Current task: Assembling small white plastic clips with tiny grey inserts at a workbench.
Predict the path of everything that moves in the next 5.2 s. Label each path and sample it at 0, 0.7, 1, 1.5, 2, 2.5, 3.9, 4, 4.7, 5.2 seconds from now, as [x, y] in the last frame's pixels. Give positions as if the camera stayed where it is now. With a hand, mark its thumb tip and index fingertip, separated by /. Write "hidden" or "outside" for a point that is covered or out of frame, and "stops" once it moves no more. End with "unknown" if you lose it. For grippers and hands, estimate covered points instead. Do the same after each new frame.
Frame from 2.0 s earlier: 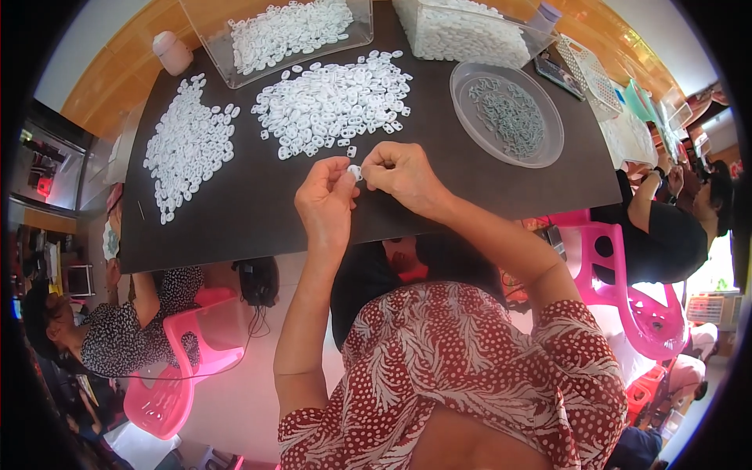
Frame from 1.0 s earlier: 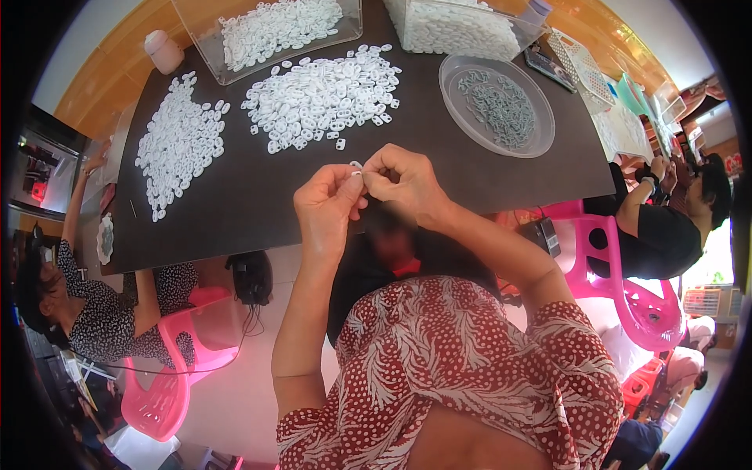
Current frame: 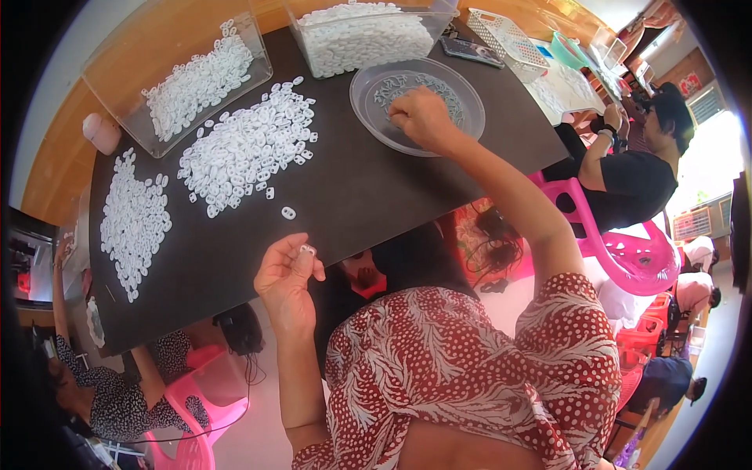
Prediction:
white two-hole clip slider: [308, 250] [303, 253] [304, 256] [318, 249] [315, 258] [314, 263] [308, 265] [309, 265] [291, 265] [291, 264]
tiny grey spring: hidden hidden hidden [332, 232] [321, 251] [318, 256] [312, 261] [312, 261] [292, 257] [293, 256]
left hand: [306, 247]/[303, 237] [301, 250]/[304, 248] [302, 252]/[305, 250] [317, 249]/[312, 235] [318, 259]/[300, 236] [318, 264]/[299, 240] [312, 266]/[295, 246] [313, 266]/[296, 246] [289, 264]/[280, 247] [290, 264]/[286, 249]
right hand: [398, 115]/[396, 115] [398, 114]/[401, 112] [399, 110]/[401, 107] [341, 229]/[336, 224] [328, 250]/[323, 238] [325, 254]/[322, 243] [319, 260]/[322, 254] [319, 260]/[322, 254] [299, 197]/[285, 195] [301, 212]/[295, 204]

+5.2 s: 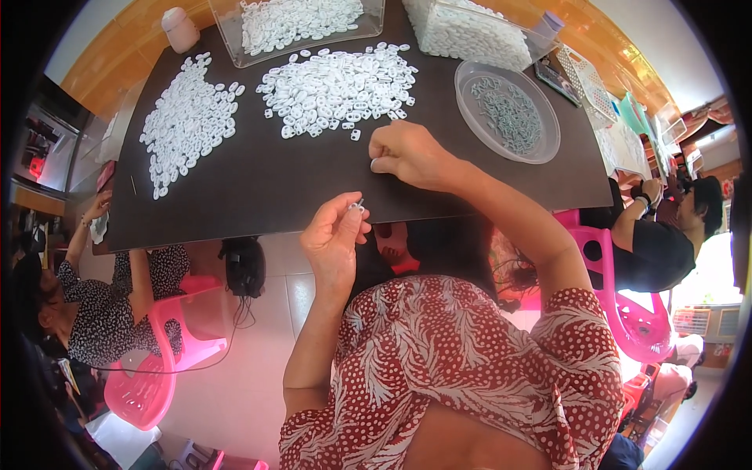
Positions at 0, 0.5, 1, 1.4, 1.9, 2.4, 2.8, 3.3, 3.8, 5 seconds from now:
white oval clip shell: [374, 162] [366, 190] [362, 194] [359, 201] [365, 206] [367, 209] [368, 210] [369, 213] [383, 221] [436, 205]
white two-hole clip slider: [356, 208] [363, 206] [359, 208] [358, 211] [364, 213] [367, 216] [369, 218] [371, 221] [386, 228] [434, 212]
left hand: [357, 207]/[355, 192] [364, 205]/[365, 198] [360, 207]/[358, 196] [361, 210]/[354, 195] [362, 215]/[358, 195] [363, 216]/[360, 198] [360, 218]/[358, 200] [359, 220]/[362, 202] [372, 229]/[370, 207] [426, 219]/[412, 194]
right hand: [378, 164]/[375, 155] [374, 186]/[374, 184] [373, 189]/[375, 190] [369, 200]/[372, 199] [374, 209]/[375, 205] [378, 220]/[376, 205] [378, 222]/[379, 207] [379, 224]/[379, 207] [391, 229]/[399, 212] [433, 218]/[454, 193]

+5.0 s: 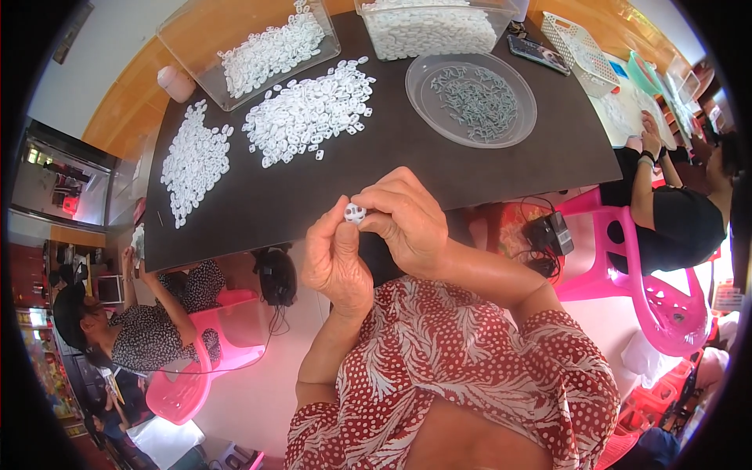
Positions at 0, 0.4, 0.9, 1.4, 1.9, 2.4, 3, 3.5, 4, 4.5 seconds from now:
white oval clip shell: [354, 211] [339, 202] [334, 201] [330, 192] hidden hidden hidden hidden hidden hidden
white two-hole clip slider: [356, 217] [340, 208] [334, 205] [330, 195] hidden hidden hidden hidden hidden hidden
white two-hole clip slider: [320, 155] [320, 155] [320, 155] [320, 155] [320, 155] hidden hidden hidden hidden [329, 191]
left hand: [347, 225]/[339, 204] [331, 214]/[326, 194] [328, 214]/[323, 194] [323, 204]/[317, 185] [313, 197]/[309, 180] [325, 160]/[318, 158] [330, 167]/[330, 162] [333, 169]/[333, 163] [344, 182]/[342, 173] [333, 191]/[327, 175]
right hand: [359, 223]/[363, 199] [343, 215]/[344, 189] [329, 209]/[337, 189] [334, 193]/[334, 179] [411, 18]/[412, 12] [375, 75]/[372, 71] [459, 100]/[456, 97] [452, 107]/[452, 106] [387, 149]/[389, 144] [352, 187]/[348, 181]

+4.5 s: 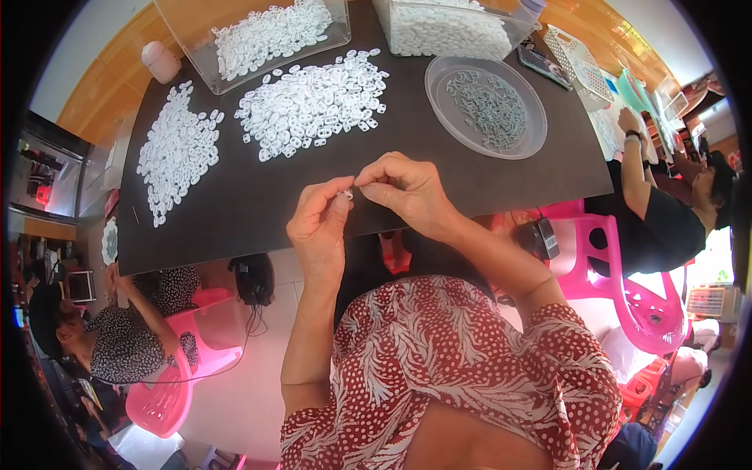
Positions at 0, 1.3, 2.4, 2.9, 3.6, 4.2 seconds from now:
white two-hole clip slider: [348, 195] hidden [327, 210] [321, 210] [332, 208] [333, 213]
white oval clip shell: hidden hidden hidden hidden [329, 182] [337, 196]
tiny grey spring: [353, 187] hidden [335, 203] [330, 203] [337, 200] [336, 204]
left hand: [349, 194]/[341, 175] [339, 209]/[337, 192] [330, 209]/[326, 196] [323, 210]/[319, 198] [330, 203]/[329, 195] [329, 209]/[325, 199]
right hand: [369, 190]/[365, 184] [354, 211]/[351, 201] [345, 169]/[346, 165] [336, 132]/[333, 131] [331, 174]/[334, 171] [346, 194]/[343, 182]

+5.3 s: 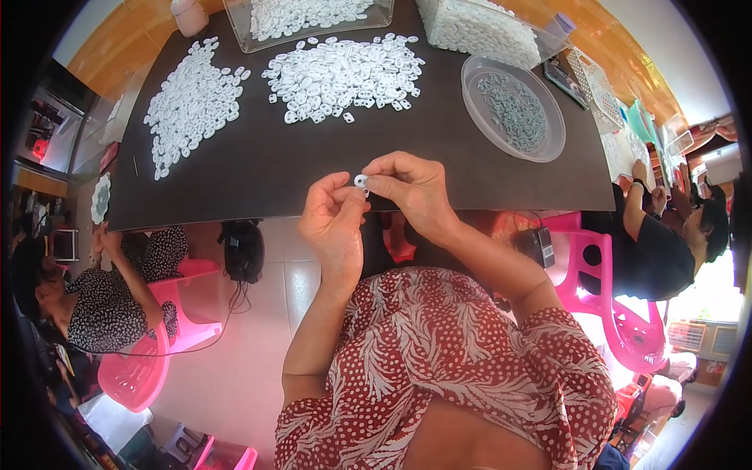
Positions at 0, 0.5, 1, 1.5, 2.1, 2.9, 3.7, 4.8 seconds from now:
white two-hole clip slider: [364, 192] [364, 189] [372, 194] [370, 198] [366, 206] [364, 212] [366, 212] hidden
white oval clip shell: [361, 181] [364, 181] [371, 184] [368, 190] [362, 196] [360, 204] [365, 207] hidden
left hand: [357, 190]/[346, 176] [358, 189]/[355, 171] [361, 189]/[360, 172] [358, 199]/[357, 180] [351, 207]/[352, 189] [350, 214]/[350, 192] [357, 217]/[355, 198] [337, 136]/[341, 126]
right hand: [373, 180]/[370, 173] [373, 188]/[370, 176] [378, 199]/[379, 180] [376, 204]/[375, 182] [367, 213]/[370, 190] [362, 220]/[369, 192] [360, 217]/[370, 193] outside

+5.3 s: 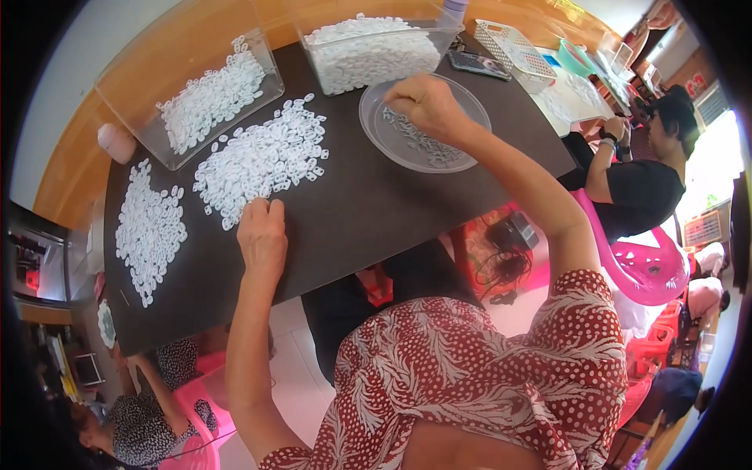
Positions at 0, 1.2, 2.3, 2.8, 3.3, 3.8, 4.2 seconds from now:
tiny grey spring: hidden hidden [361, 179] [345, 218] [328, 263] [340, 248] [348, 246]
left hand: [273, 218]/[278, 215] [324, 239]/[327, 228] [396, 253]/[398, 239] [356, 269]/[347, 261] [319, 258]/[325, 261] [294, 253]/[296, 247] [233, 234]/[238, 221]
right hand: [392, 104]/[391, 99] [399, 122]/[401, 122] [373, 184]/[374, 180] [371, 252]/[376, 250] [339, 265]/[342, 260] [352, 247]/[353, 246] [358, 243]/[361, 241]

